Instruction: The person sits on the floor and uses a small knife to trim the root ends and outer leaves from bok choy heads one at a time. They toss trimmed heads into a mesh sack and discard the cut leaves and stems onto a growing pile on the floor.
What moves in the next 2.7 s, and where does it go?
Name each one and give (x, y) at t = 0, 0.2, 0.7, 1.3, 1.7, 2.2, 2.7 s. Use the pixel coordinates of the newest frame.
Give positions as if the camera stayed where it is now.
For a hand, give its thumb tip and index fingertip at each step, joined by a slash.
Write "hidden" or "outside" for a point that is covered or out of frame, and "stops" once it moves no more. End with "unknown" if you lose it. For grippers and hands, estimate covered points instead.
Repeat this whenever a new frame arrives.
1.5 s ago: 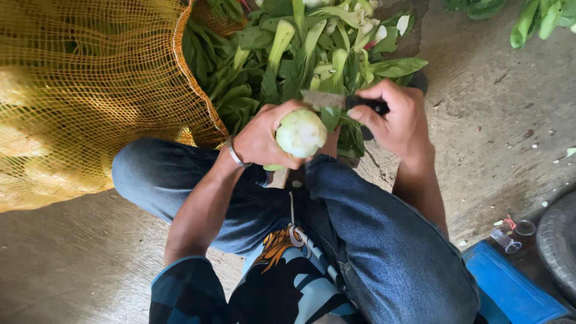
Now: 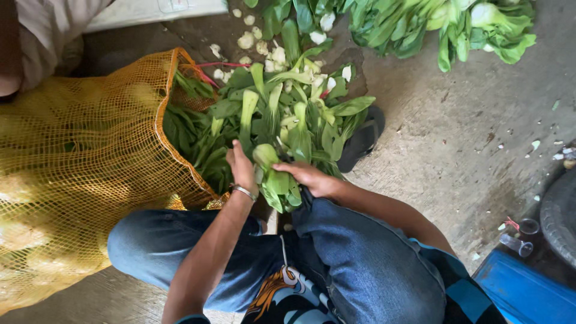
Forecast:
small black-handled knife: (288, 156) (288, 151) (296, 148) (407, 42) (309, 90) (289, 120) (289, 102)
bok choy head: (275, 176) (275, 174) (285, 167) hidden hidden hidden hidden
bok choy head: hidden hidden hidden hidden hidden (209, 140) (298, 160)
left hand: (235, 143)/(235, 147) (212, 131)/(205, 139) (194, 132)/(173, 140) (238, 151)/(210, 142) (236, 156)/(222, 146) (215, 151)/(208, 147) (295, 195)/(304, 174)
right hand: (276, 167)/(271, 173) (277, 163)/(276, 175) (289, 155)/(284, 165) (430, 1)/outside (298, 110)/(293, 94) (283, 129)/(278, 126) (302, 115)/(273, 122)

